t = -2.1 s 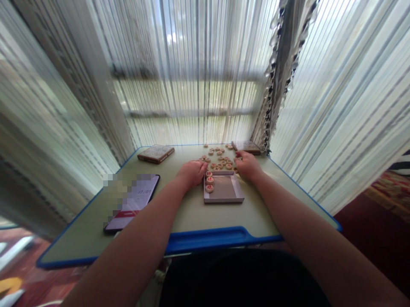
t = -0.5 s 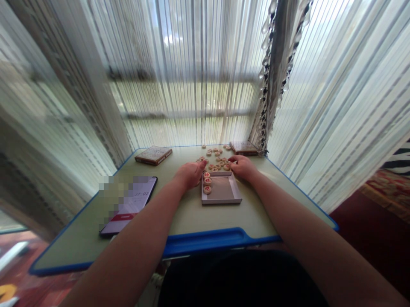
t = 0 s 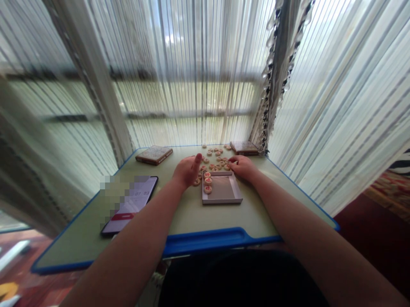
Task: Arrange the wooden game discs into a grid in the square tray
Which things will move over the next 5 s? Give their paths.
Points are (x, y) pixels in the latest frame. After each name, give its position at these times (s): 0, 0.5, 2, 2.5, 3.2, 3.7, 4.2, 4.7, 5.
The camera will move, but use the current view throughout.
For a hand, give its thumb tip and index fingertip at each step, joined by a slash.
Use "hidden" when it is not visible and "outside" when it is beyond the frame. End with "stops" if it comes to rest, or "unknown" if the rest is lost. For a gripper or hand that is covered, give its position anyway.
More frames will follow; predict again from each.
wooden disc with red character: hidden hidden hidden (200, 165) (207, 162) (214, 164) (214, 164) (220, 177) (219, 176)
left hand: (201, 155)/(202, 167) (206, 167)/(203, 173) (203, 169)/(202, 168) (202, 168)/(204, 166) (209, 164)/(208, 160) (216, 168)/(216, 163) (217, 168)/(216, 167) (203, 157)/(202, 161) (205, 159)/(204, 164)
right hand: (229, 164)/(229, 162) (228, 165)/(229, 163) (224, 173)/(223, 174) (225, 171)/(225, 172) (219, 169)/(221, 165) (216, 170)/(218, 168) (217, 170)/(215, 162) (220, 178)/(221, 175) (219, 179)/(221, 177)

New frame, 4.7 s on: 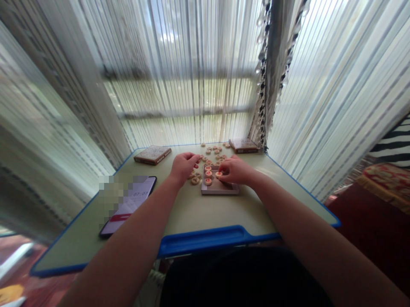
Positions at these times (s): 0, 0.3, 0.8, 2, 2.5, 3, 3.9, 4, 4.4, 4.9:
wooden disc with red character: (219, 175) (218, 175) (210, 179) stops
left hand: (201, 156)/(200, 160) (203, 157)/(202, 163) (204, 158)/(203, 163) (183, 152)/(185, 155) (193, 155)/(193, 157) (203, 163)/(205, 158) (204, 163)/(205, 158) (205, 163)/(205, 158) (205, 165)/(206, 161) (206, 166)/(207, 166)
right hand: (219, 176)/(220, 174) (218, 177)/(220, 175) (212, 183)/(213, 179) (208, 182)/(210, 180) (220, 163)/(214, 155) (231, 156)/(225, 155) (230, 158)/(227, 157) (226, 158)/(223, 157) (233, 160)/(226, 152) (232, 160)/(226, 156)

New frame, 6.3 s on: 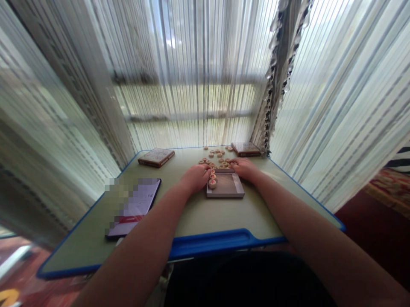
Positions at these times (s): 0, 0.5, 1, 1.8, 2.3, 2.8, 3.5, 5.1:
left hand: (211, 170)/(211, 172) (212, 171)/(212, 171) (213, 171)/(212, 171) (213, 172)/(212, 171) (213, 172)/(212, 171) (212, 171)/(211, 168) (203, 161)/(204, 161) (201, 162)/(203, 164)
right hand: (231, 163)/(229, 162) (230, 163)/(229, 163) (230, 163)/(229, 163) (229, 163)/(229, 163) (229, 164)/(229, 163) (229, 164)/(228, 163) (222, 157)/(223, 154) unknown

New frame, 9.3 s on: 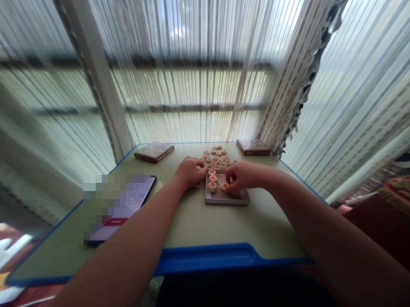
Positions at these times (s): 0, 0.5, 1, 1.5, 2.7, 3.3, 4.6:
wooden disc with red character: (225, 186) (220, 194) (219, 198) (212, 197) (209, 200) stops
left hand: (207, 168)/(205, 170) (207, 169)/(205, 170) (205, 169)/(206, 171) (206, 168)/(206, 171) (176, 143)/(195, 158) (203, 156)/(205, 167) (199, 167)/(205, 168)
right hand: (227, 190)/(229, 185) (226, 196)/(223, 192) (229, 198)/(223, 197) (223, 200)/(224, 196) (227, 164)/(226, 165) (232, 159)/(229, 160) (235, 160)/(228, 158)

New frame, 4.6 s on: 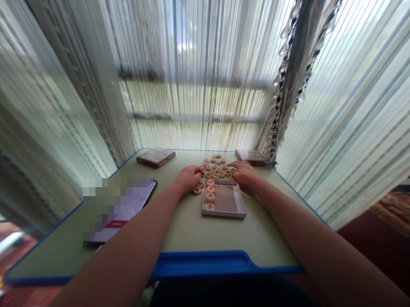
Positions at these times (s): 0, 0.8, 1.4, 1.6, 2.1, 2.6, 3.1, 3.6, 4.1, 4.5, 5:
wooden disc with red character: (234, 174) (233, 177) (224, 182) (223, 191) (222, 191) (222, 188) (221, 189) (220, 188) (211, 198) stops
right hand: (233, 169)/(227, 167) (232, 177)/(231, 176) (225, 185)/(224, 182) (225, 191)/(224, 190) (223, 192)/(223, 191) (222, 189)/(221, 188) (222, 191)/(221, 189) (219, 190)/(219, 188) (216, 204)/(213, 202) (215, 202)/(212, 202) (218, 177)/(217, 177)

